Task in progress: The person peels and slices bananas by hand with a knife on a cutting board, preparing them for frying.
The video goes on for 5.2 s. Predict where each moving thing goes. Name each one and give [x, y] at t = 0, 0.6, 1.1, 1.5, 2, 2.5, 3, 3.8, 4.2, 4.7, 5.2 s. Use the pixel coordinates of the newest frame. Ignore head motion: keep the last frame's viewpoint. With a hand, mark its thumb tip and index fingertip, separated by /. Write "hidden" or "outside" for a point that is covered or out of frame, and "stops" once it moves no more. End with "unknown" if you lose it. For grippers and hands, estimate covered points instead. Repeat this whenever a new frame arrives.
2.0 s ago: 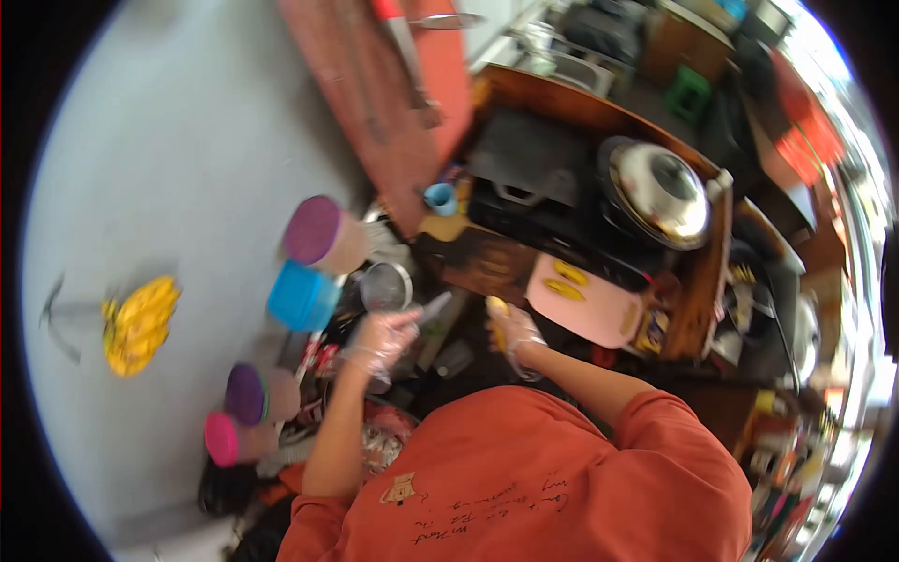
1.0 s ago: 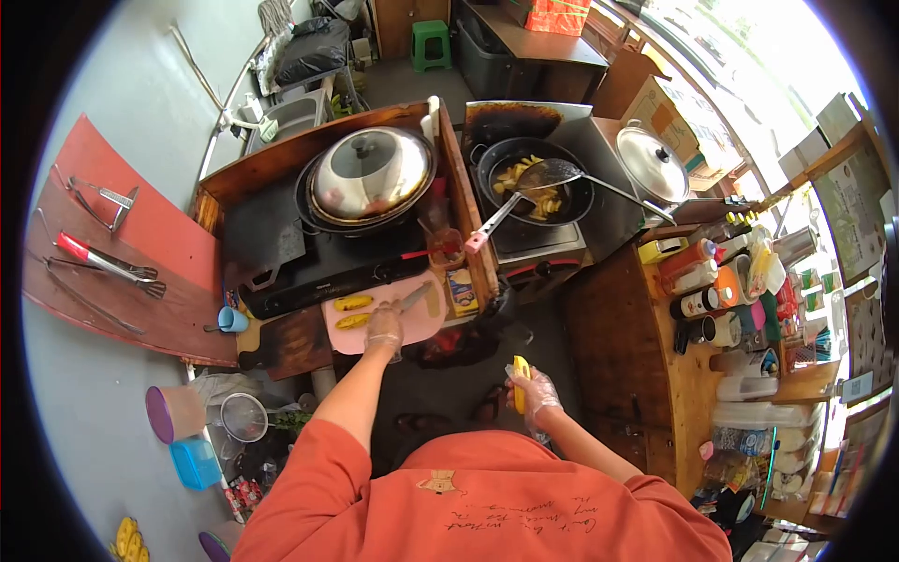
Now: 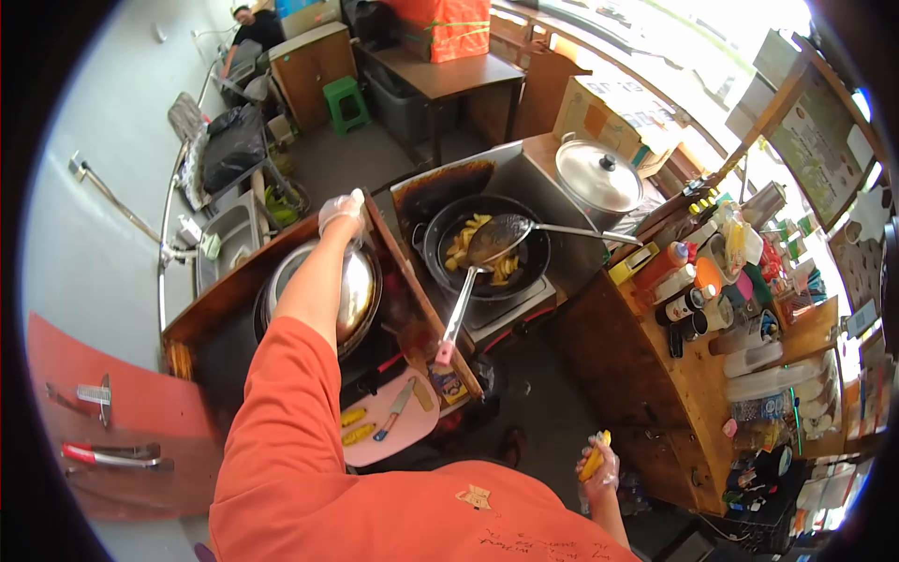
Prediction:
large white-handled knife: [351, 208] [355, 205] [341, 369] [488, 458] [493, 452] [468, 464] [445, 487] [489, 468] [506, 450] [493, 469] [435, 481]
small banana: [594, 457] [565, 455] [503, 414] [541, 426] [575, 452] [511, 455] [448, 467] [477, 480] [510, 473] [551, 443] [586, 426]
left hand: [357, 206]/[352, 205] [355, 191]/[341, 195] [295, 418]/[291, 417] [464, 508]/[455, 499] [518, 473]/[516, 456] [455, 490]/[460, 462] [432, 519]/[421, 471] [480, 500]/[457, 473] [497, 482]/[498, 472] [489, 473]/[499, 475] [456, 494]/[456, 489]
right hand: [600, 442]/[593, 442] [558, 440]/[560, 442] [486, 405]/[483, 394] [515, 418]/[523, 411] [544, 469]/[554, 455] [482, 469]/[490, 453] [436, 492]/[430, 471] [464, 503]/[463, 489] [492, 492]/[496, 471] [574, 429]/[548, 430] [616, 404]/[583, 412]

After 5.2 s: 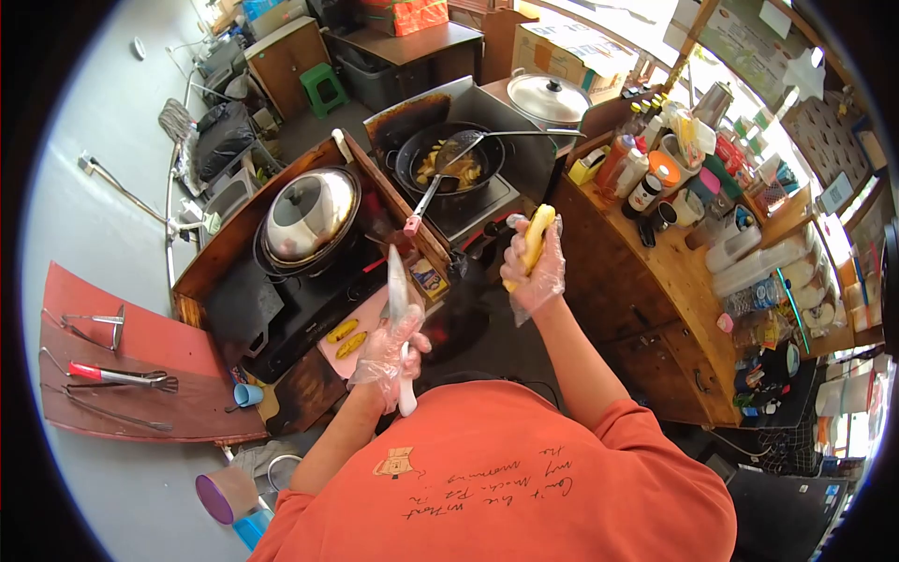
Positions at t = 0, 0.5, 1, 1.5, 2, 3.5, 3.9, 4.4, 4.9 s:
large white-handled knife: [399, 312] [426, 242] [505, 236] [515, 244] [470, 253] [437, 214] [455, 218] [468, 243] [457, 255]
small banana: [531, 244] [471, 265] [536, 295] [559, 278] [564, 260] [491, 266] [491, 269] [517, 291] [523, 271]
left hand: [415, 312]/[419, 320] [451, 256]/[444, 267] [513, 278]/[509, 280] [546, 268]/[541, 274] [504, 276]/[503, 282] [468, 249]/[470, 251] [472, 261]/[469, 262] [494, 277]/[490, 280] [491, 282]/[490, 284]
right hand: [555, 222]/[522, 227] [484, 258]/[447, 273] [536, 281]/[521, 311] [569, 260]/[543, 287] [580, 230]/[555, 249] [495, 240]/[473, 279] [489, 258]/[481, 287] [522, 278]/[494, 296] [536, 253]/[514, 259]

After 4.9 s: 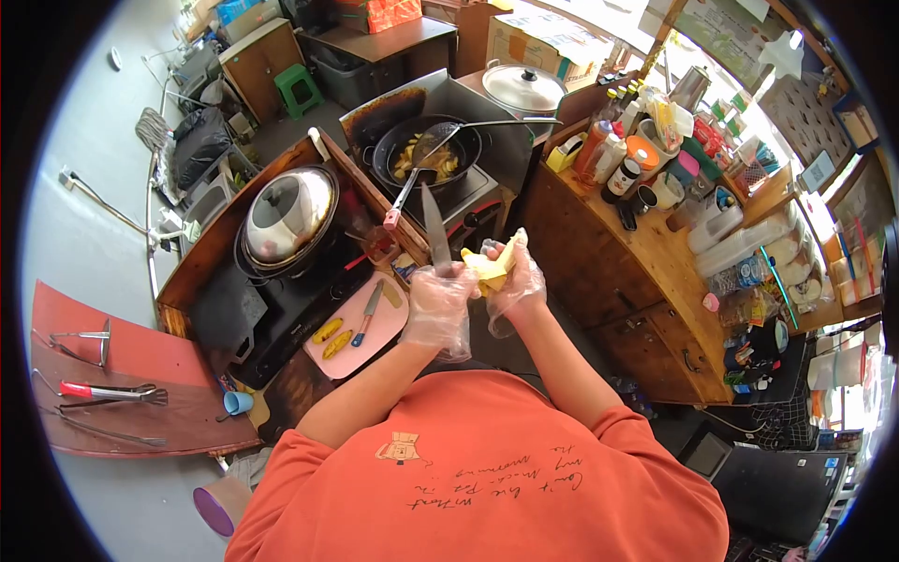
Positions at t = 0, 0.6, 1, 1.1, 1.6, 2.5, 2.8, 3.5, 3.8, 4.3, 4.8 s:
large white-handled knife: [438, 244] [376, 291] [434, 286] [436, 280] [436, 263] [409, 351] [416, 326] [395, 408] [360, 418] [301, 421] [284, 398]
small banana: [506, 259] [506, 252] [458, 261] [455, 262] [476, 267] [549, 309] [555, 314] [462, 329] [387, 355] [277, 386] [271, 390]
banana peel: hidden [450, 288] [450, 306] [457, 301] [448, 286] [413, 368] [421, 338] hidden hidden hidden hidden
left hand: [474, 270]/[473, 272] [423, 304]/[419, 302] [443, 295]/[422, 285] [451, 292]/[434, 288] [440, 282]/[433, 276] [408, 366]/[404, 366] [415, 337]/[411, 334] [412, 418]/[407, 419] [370, 429]/[364, 434] [304, 426]/[304, 424] [299, 408]/[278, 400]
right hand: [518, 239]/[495, 246] [524, 238]/[499, 237] [477, 230]/[453, 234] [468, 231]/[446, 234] [478, 247]/[464, 244] [566, 299]/[558, 304] [573, 305]/[567, 311] [468, 312]/[471, 315] [402, 347]/[404, 351] [297, 395]/[309, 381] [295, 387]/[304, 385]

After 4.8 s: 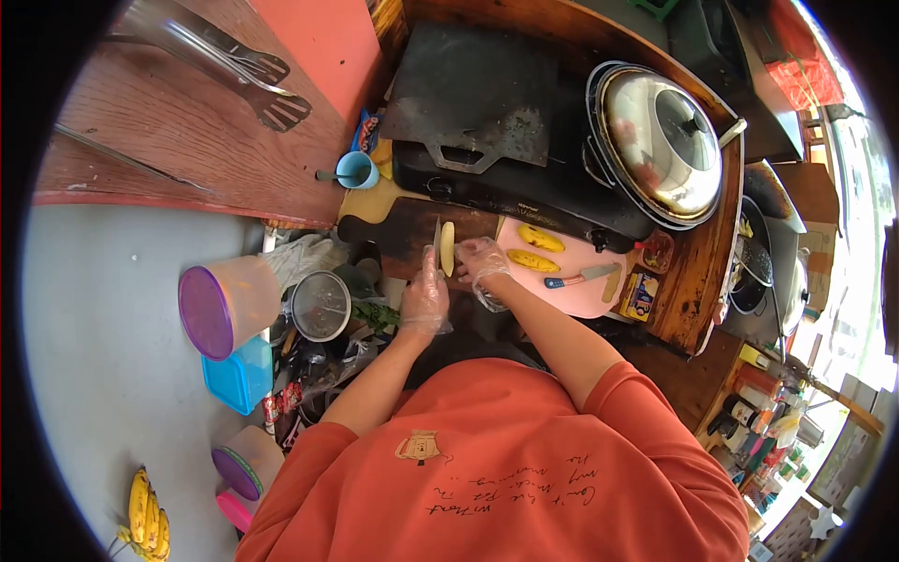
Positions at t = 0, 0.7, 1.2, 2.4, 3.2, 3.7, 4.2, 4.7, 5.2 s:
large white-handled knife: [435, 250] [445, 250] [445, 251] [438, 252] [444, 256] [666, 278] [721, 384] [719, 355] [704, 363]
small banana: [532, 260] [532, 260] [532, 260] [532, 260] [529, 255] [647, 319] [687, 366] [681, 344] [668, 363]
left hand: [439, 278]/[428, 246] [446, 281]/[435, 249] [449, 284]/[435, 251] [439, 268]/[431, 245] [449, 274]/[454, 251] [626, 302]/[640, 268] [700, 399]/[721, 355] [698, 373]/[704, 329] [687, 374]/[697, 324]
right hand: [454, 248]/[459, 250] [450, 248]/[455, 245] [449, 249]/[455, 244] [451, 227]/[450, 238] [535, 261]/[537, 252] [669, 326]/[648, 288] [682, 377]/[677, 367] [675, 356]/[672, 340] [676, 361]/[664, 368]

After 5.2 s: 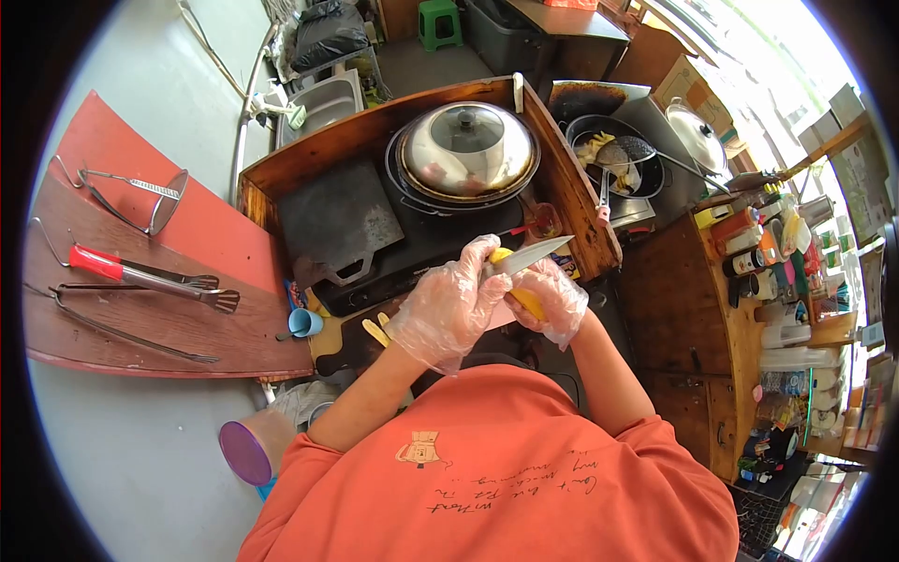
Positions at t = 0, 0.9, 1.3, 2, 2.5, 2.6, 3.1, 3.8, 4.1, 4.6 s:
large white-handled knife: [517, 260] [506, 239] [553, 230] [602, 221] [564, 199] [558, 198] [499, 259] [521, 204] [527, 201] [499, 205]
small banana: [517, 284] [535, 281] [551, 270] [619, 264] [593, 236] [593, 234] [581, 214] [556, 240] [560, 245] [542, 234]
left hand: [500, 277]/[488, 244] [512, 273]/[493, 239] [532, 254]/[523, 256] [606, 244]/[591, 259] [589, 222]/[589, 234] [586, 220]/[588, 233] [531, 266]/[534, 278] [550, 222]/[547, 227] [551, 222]/[549, 230] [533, 229]/[532, 235]
right hand: [510, 277]/[513, 290] [525, 271]/[521, 282] [539, 289]/[542, 287] [617, 288]/[612, 279] [584, 252]/[585, 233] [586, 245]/[581, 239] [602, 193]/[574, 203] [568, 217]/[536, 241] [580, 209]/[541, 244] [560, 201]/[534, 235]

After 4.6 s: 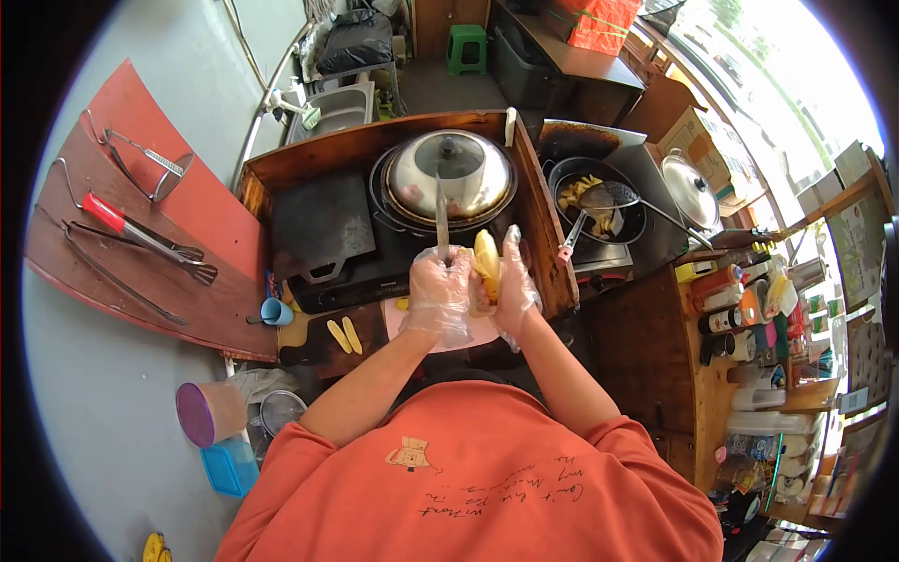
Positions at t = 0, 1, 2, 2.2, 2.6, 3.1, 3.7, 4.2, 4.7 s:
large white-handled knife: [442, 229] [464, 232] [447, 272] [440, 294] [434, 241] [441, 233] [459, 234] [458, 317] [455, 276]
small banana: [487, 263] [490, 287] [486, 267] [502, 259] [486, 265] [489, 272] [502, 278] [536, 265] [505, 252]
left hand: [471, 256]/[472, 261] [485, 265]/[479, 283] [465, 285]/[462, 291] [456, 302]/[452, 309] [466, 267]/[455, 256] [487, 270]/[474, 254] [496, 273]/[487, 263] [483, 325]/[479, 322] [473, 285]/[458, 261]
right hand: [510, 234]/[480, 263] [496, 272]/[498, 287] [496, 248]/[470, 262] [513, 237]/[488, 249] [497, 250]/[474, 259] [496, 270]/[480, 268] [506, 274]/[494, 283] [552, 245]/[522, 254] [507, 246]/[496, 246]

